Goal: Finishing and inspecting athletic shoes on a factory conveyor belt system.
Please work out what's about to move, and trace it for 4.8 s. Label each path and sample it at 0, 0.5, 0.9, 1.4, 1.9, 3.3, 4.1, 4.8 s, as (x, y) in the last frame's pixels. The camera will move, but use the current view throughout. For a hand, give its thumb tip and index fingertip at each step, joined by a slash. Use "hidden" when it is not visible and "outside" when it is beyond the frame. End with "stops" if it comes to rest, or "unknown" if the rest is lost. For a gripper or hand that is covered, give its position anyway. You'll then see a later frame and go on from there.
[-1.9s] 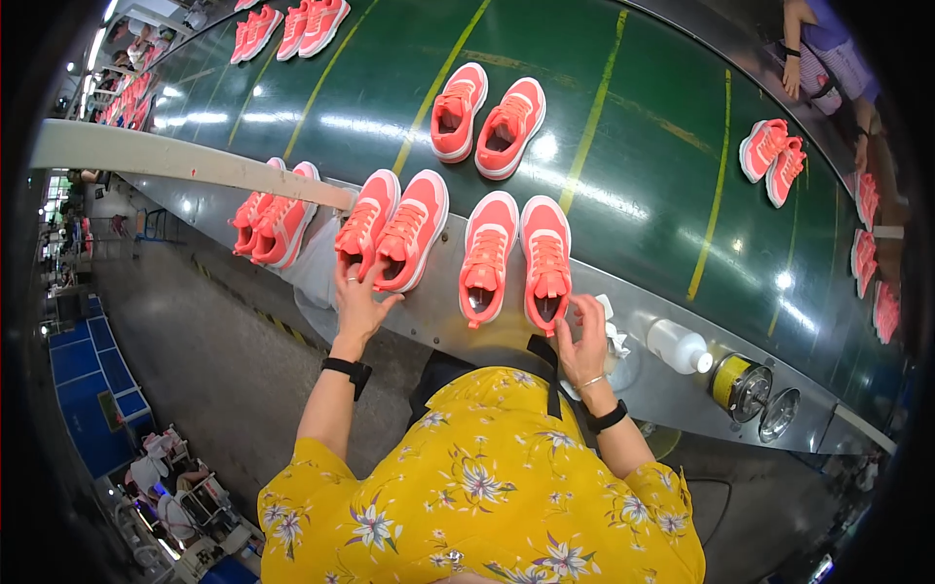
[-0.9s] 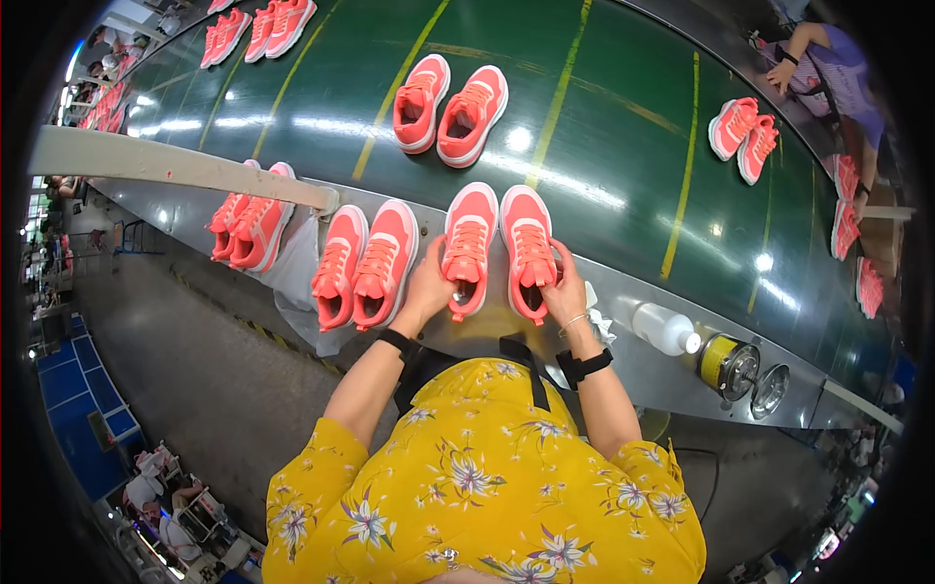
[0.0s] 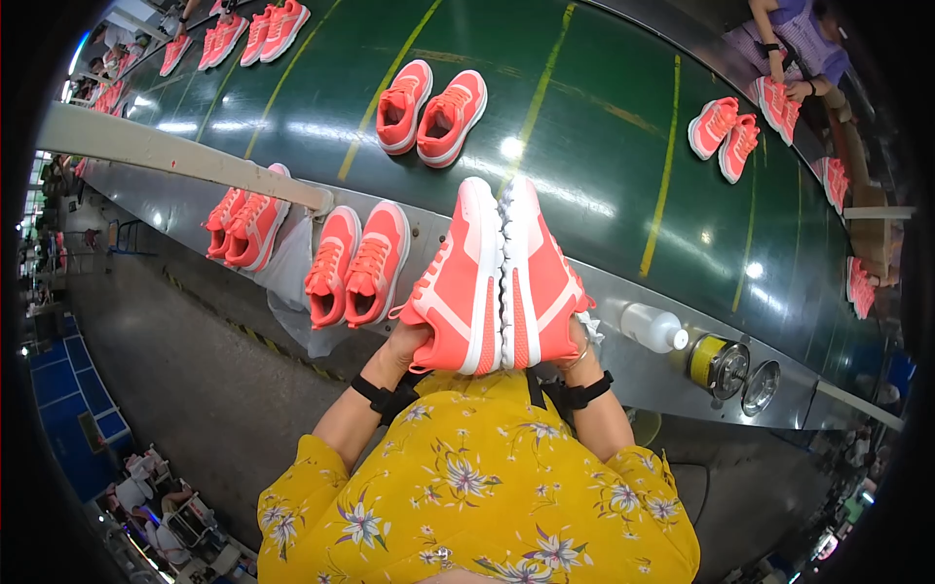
coral sneaker with white sole: (459, 280) (456, 281) (455, 276) (453, 275) (483, 260) (538, 285) stops
coral sneaker with white sole: (535, 277) (540, 281) (542, 278) (539, 275) hidden (470, 272) stops
left hand: (443, 320)/(450, 291) (428, 313)/(440, 291) (437, 312)/(446, 290) (429, 312)/(439, 293) (459, 309)/(469, 280) (518, 313)/(512, 268) (520, 307)/(513, 268) (521, 303)/(518, 269)

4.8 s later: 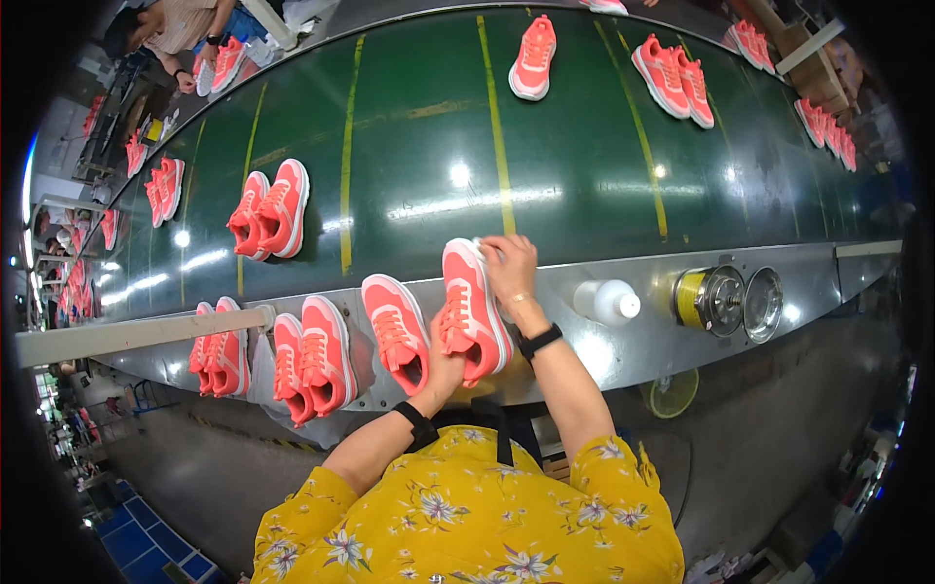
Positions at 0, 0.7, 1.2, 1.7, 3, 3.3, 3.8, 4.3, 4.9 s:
coral sneaker with white sole: (473, 311) (360, 295) (334, 192) (327, 178) stops
coral sneaker with white sole: (397, 331) (423, 389) (400, 220) (367, 180) stops
coral sneaker with white sole: (283, 207) (283, 207) (283, 207) (263, 198) (419, 350) (451, 353) (430, 357) (414, 355) (414, 349)
small white wiping cloth: (512, 338) (512, 338) hidden hidden (771, 308) (759, 301) (748, 304) (544, 318) (430, 353)
left hand: (467, 335)/(450, 305) (366, 331)/(346, 291) (335, 220)/(323, 193) (277, 243)/(262, 219) (388, 373)/(389, 346) (421, 376)/(420, 350) (407, 391)/(405, 359) (405, 406)/(410, 360) (412, 410)/(418, 361)
right hand: (487, 249)/(487, 246) (427, 371)/(421, 332) (439, 240)/(444, 203) (477, 233)/(473, 225) (757, 309)/(762, 306) (747, 299)/(750, 301) (751, 296)/(749, 305) (570, 325)/(572, 313) (458, 369)/(449, 359)

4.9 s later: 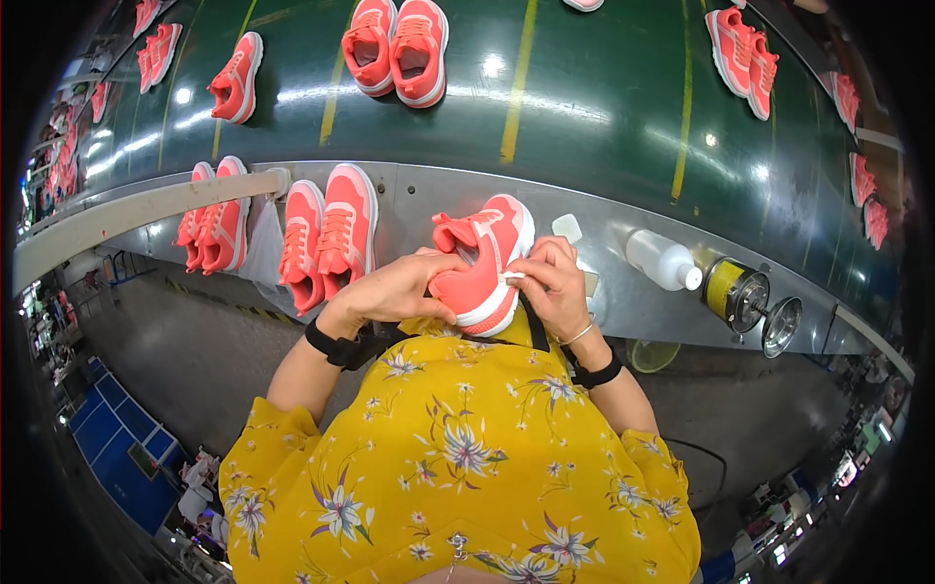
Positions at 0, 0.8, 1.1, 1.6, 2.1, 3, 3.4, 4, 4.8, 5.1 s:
coral sneaker with white sole: (485, 263) (485, 261) (484, 261) (486, 258) (494, 263) (468, 214) (479, 233) (517, 255) (229, 36) (237, 47)
small white wiping cloth: (513, 277) (520, 244) (509, 288) (468, 325) (542, 271) (488, 225) (495, 188) (536, 216) (509, 205) (502, 198)
left hand: (452, 325)/(469, 269) (454, 327)/(469, 276) (453, 324)/(466, 273) (458, 313)/(478, 275) (465, 307)/(490, 264) (440, 198)/(459, 192) (474, 211)/(491, 200) (510, 250)/(526, 235) (222, 61)/(218, 54) (272, 110)/(262, 101)
right hand: (510, 288)/(506, 277) (514, 256)/(517, 244) (507, 288)/(507, 276) (487, 323)/(478, 319) (545, 270)/(546, 259) (504, 226)/(492, 220) (504, 189)/(510, 185) (540, 208)/(545, 207) (506, 210)/(509, 209) (500, 204)/(503, 202)

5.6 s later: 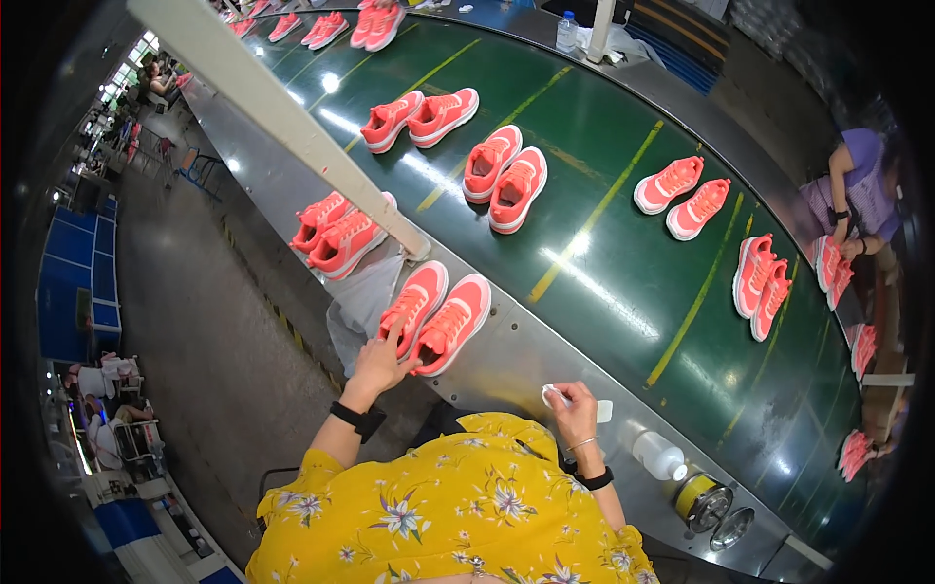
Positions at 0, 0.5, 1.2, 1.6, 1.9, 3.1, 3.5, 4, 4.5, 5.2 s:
coral sneaker with white sole: (412, 307) (445, 310) (543, 363) (537, 360) (532, 369) (541, 369) (537, 363) (592, 427) (550, 397) (544, 396)
coral sneaker with white sole: (451, 324) (482, 334) (577, 390) (576, 393) (580, 405) (593, 398) (580, 391) (511, 356) stops
small white wiping cloth: (552, 394) (578, 425) (609, 448) (620, 456) (620, 456) (620, 456) (620, 456) (622, 451) (653, 490) (697, 494)
white plastic bottle: (659, 456) (659, 456) (659, 456) (659, 456) (659, 456) (659, 456) (659, 456) (659, 456) (659, 456) (685, 476)
left hand: (416, 364)/(400, 315) (449, 345)/(454, 322) (511, 393)/(524, 370) (513, 379)/(518, 339) (512, 385)/(520, 347) (515, 384)/(518, 350) (505, 370)/(514, 340) (555, 430)/(576, 402) (515, 397)/(542, 376) (512, 394)/(529, 376)
right hand: (550, 392)/(555, 389) (579, 421)/(584, 418) (608, 446)/(617, 441) (554, 418)/(588, 395) (575, 428)/(602, 406) (590, 424)/(615, 403) (574, 418)/(598, 393) (605, 447)/(617, 440) (639, 477)/(649, 472) (677, 477)/(690, 478)

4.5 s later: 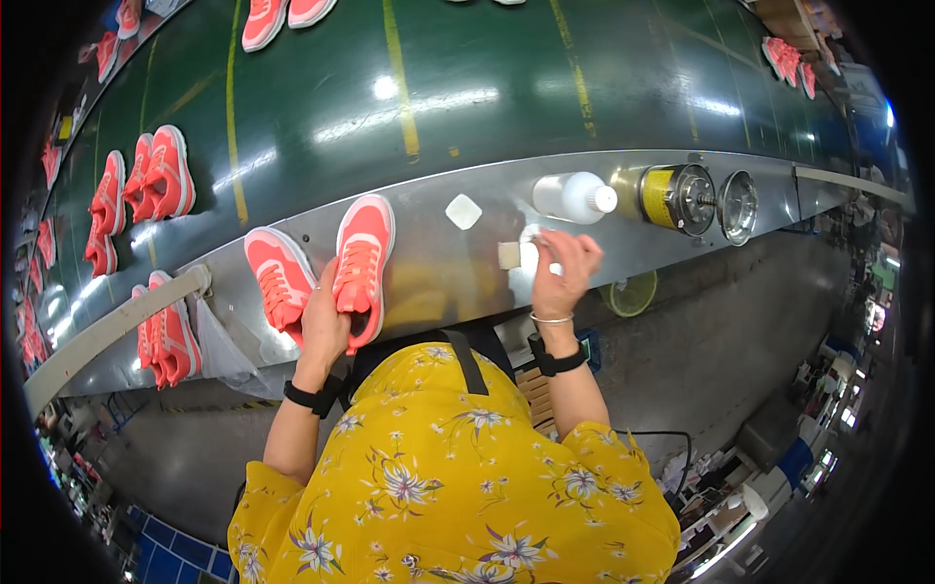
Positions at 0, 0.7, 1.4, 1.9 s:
coral sneaker with white sole: (361, 267) (364, 266) (373, 263) (378, 255)
small white wiping cloth: (546, 255) (611, 214) (657, 205) (606, 201)
white plastic bottle: (571, 197) (562, 197) (551, 177) (560, 151)
left hand: (339, 299)/(337, 258) (342, 296)/(337, 267) (358, 294)/(353, 260) (362, 279)/(351, 257)
right hand: (538, 244)/(539, 231) (582, 207)/(596, 196) (616, 184)/(628, 185) (613, 172)/(599, 165)

